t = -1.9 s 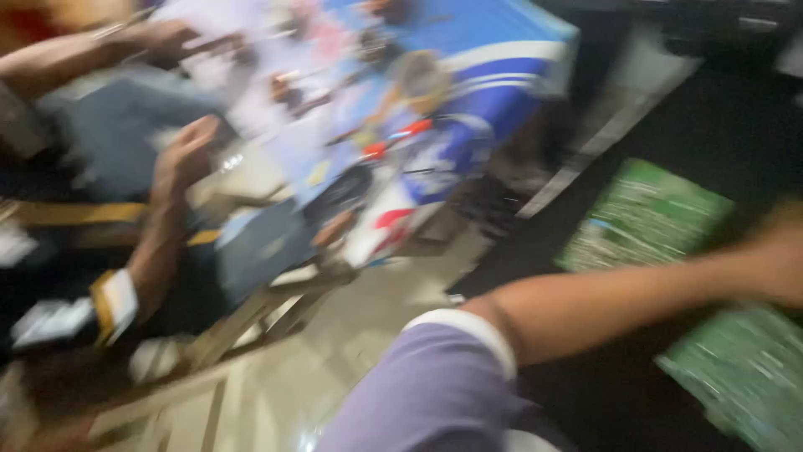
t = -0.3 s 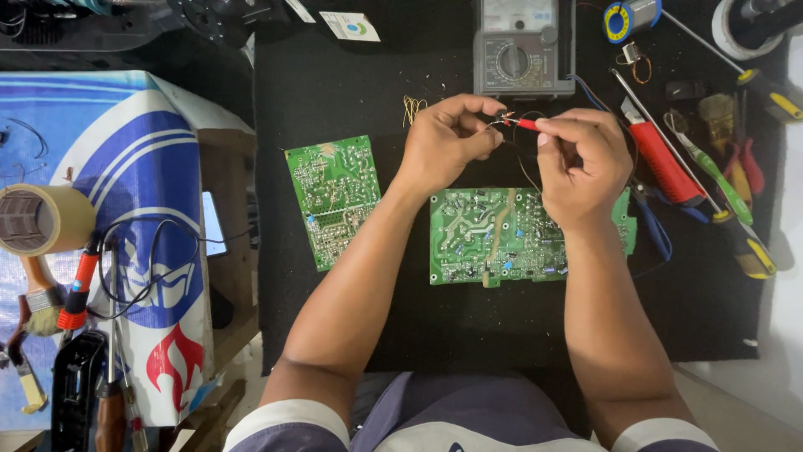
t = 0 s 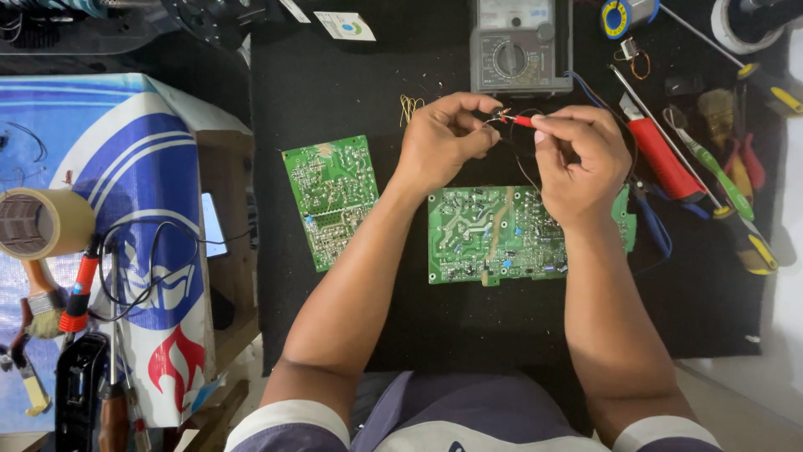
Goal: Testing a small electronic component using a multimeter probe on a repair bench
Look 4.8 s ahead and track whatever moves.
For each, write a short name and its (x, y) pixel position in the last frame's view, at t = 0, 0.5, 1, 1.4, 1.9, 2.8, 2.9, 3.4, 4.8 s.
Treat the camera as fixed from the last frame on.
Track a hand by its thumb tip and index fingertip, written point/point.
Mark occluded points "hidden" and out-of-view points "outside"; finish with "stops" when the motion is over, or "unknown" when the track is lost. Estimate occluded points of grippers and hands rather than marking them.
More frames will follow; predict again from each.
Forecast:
small electronic component with wire leads: (502, 116) (492, 105) (495, 108) (488, 100) (491, 98) (492, 109) (493, 109) (493, 109) (497, 117)
red multimeter probe: (524, 122) (528, 119) (509, 127) (541, 128) (533, 134) (515, 128) (515, 128) (514, 127) (527, 121)
left hand: (497, 136)/(494, 107) (490, 129)/(488, 100) (495, 131)/(490, 101) (491, 119)/(487, 93) (496, 121)/(488, 90) (498, 129)/(489, 101) (497, 130)/(489, 101) (496, 132)/(490, 102) (495, 135)/(493, 107)
right hand: (546, 123)/(534, 120) (552, 123)/(540, 115) (528, 131)/(518, 125) (529, 134)/(534, 114) (522, 137)/(525, 125) (525, 129)/(522, 117) (524, 130)/(522, 117) (526, 129)/(523, 119) (543, 124)/(540, 119)

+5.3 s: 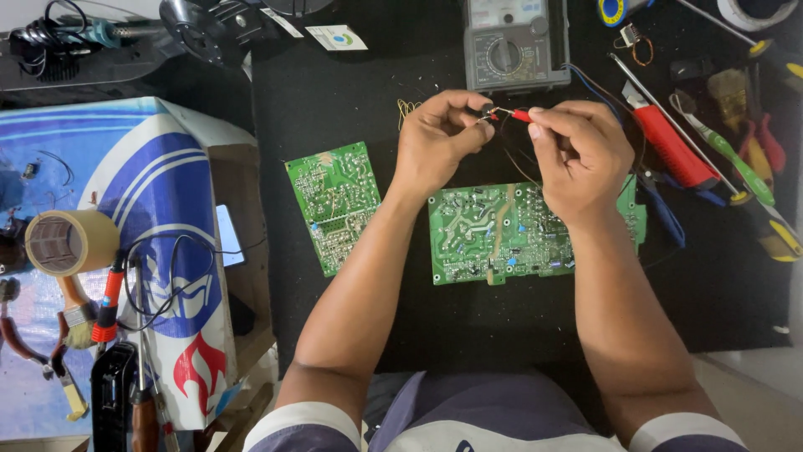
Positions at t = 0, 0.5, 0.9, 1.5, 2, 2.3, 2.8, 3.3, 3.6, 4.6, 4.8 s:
small electronic component with wire leads: (488, 113) (493, 111) (495, 117) (497, 122) (498, 118) (500, 117) (497, 103) (495, 104) (495, 104) (503, 118) (505, 118)
red multimeter probe: (522, 116) (512, 125) (513, 128) (507, 131) (508, 127) (509, 124) (538, 105) (531, 110) (533, 111) (524, 118) (527, 117)
left hand: (490, 130)/(485, 103) (499, 134)/(491, 102) (499, 135)/(491, 107) (504, 143)/(498, 113) (501, 140)/(495, 111) (505, 139)/(496, 108) (501, 133)/(497, 92) (502, 134)/(496, 91) (503, 137)/(497, 91) (508, 145)/(502, 101) (512, 149)/(506, 103)
right hand: (539, 119)/(534, 112) (529, 124)/(522, 120) (525, 128)/(519, 120) (525, 131)/(512, 126) (519, 137)/(512, 119) (511, 147)/(515, 117) (530, 135)/(541, 99) (523, 137)/(532, 104) (523, 136)/(534, 103) (522, 134)/(523, 110) (524, 135)/(526, 110)

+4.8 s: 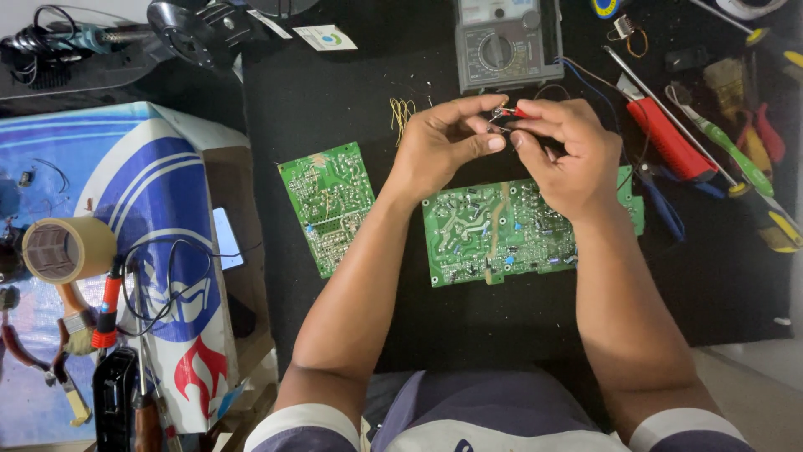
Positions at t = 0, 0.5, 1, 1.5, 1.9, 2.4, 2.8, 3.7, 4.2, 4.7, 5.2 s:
left hand: (505, 146)/(499, 99) (505, 146)/(493, 97) (511, 154)/(502, 106) stops

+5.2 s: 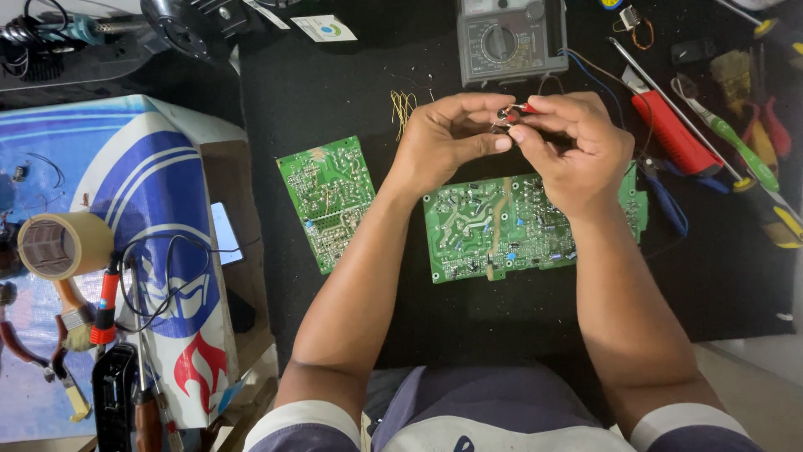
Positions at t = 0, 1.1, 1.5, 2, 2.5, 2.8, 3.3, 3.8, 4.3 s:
small electronic component with wire leads: (504, 114) (508, 113) (506, 120) (509, 121) (511, 126) stops
red multimeter probe: (529, 109) (534, 95) (543, 92) (548, 86) (548, 87) stops
left hand: (519, 151)/(513, 99) (508, 151)/(507, 105) (497, 125)/(502, 104) (504, 135)/(506, 114) (507, 143)/(506, 119) stops
right hand: (515, 121)/(529, 99) (512, 129)/(539, 88) (520, 124)/(551, 77) (519, 123)/(555, 75) (519, 125)/(552, 78) (518, 127)/(551, 79) stops

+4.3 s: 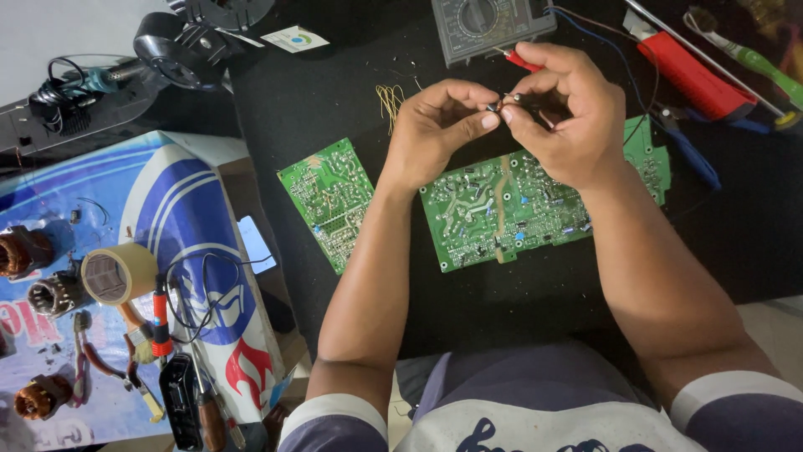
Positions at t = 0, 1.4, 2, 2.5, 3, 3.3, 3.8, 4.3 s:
small electronic component with wire leads: (497, 107) (491, 95) (489, 101) (498, 96) (492, 97) (492, 101) (491, 102) (488, 91)
left hand: (495, 121)/(493, 99) (472, 95)/(480, 79) (477, 97)/(484, 71) (481, 103)/(484, 88) (486, 114)/(479, 95) (490, 119)/(479, 102) (492, 123)/(478, 102) (482, 107)/(466, 79)
right hand: (504, 103)/(522, 51) (494, 106)/(530, 48) (490, 111)/(529, 52) (516, 94)/(540, 43) (513, 92)/(537, 41) (507, 94)/(532, 42) (508, 95)/(524, 52) (512, 93)/(527, 49)

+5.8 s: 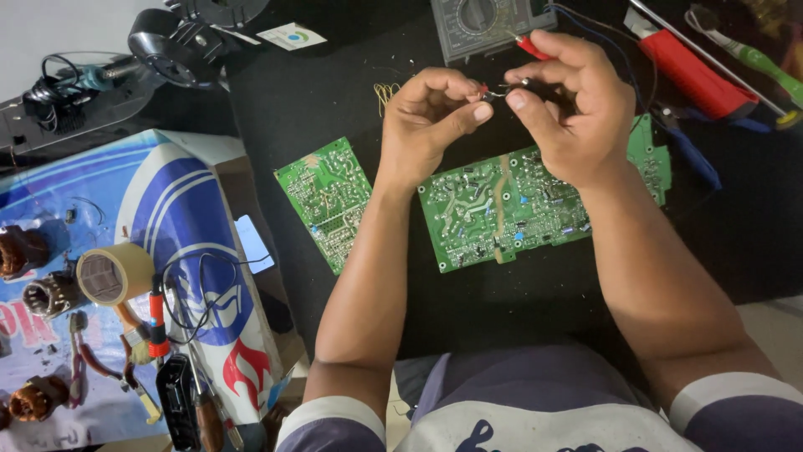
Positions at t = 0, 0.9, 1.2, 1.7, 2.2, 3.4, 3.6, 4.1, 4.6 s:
small electronic component with wire leads: (491, 94) (487, 92) (486, 88) (484, 92) (488, 97) (469, 78) (477, 76) (466, 72) (465, 70)
red multimeter probe: (532, 48) (527, 53) (528, 52) (531, 54) (530, 57) (502, 80) (505, 102) (523, 114) (523, 114)
black multimeter probe: (542, 89) (540, 91) (541, 92) (545, 94) (545, 99) (511, 108) (525, 126) hidden hidden
left hand: (485, 111)/(469, 97) (479, 109)/(469, 88) (477, 105)/(471, 85) (476, 103)/(470, 86) (478, 102)/(474, 90) (457, 91)/(450, 71) (462, 89)/(453, 69) (455, 84)/(447, 64) (451, 82)/(448, 65)
right hand: (511, 90)/(538, 38) (506, 93)/(536, 40) (506, 94)/(535, 44) (496, 101)/(538, 43) (498, 101)/(537, 51) (521, 79)/(515, 77) (523, 80)/(513, 88) (544, 72)/(532, 46) (618, 33)/(622, 19)

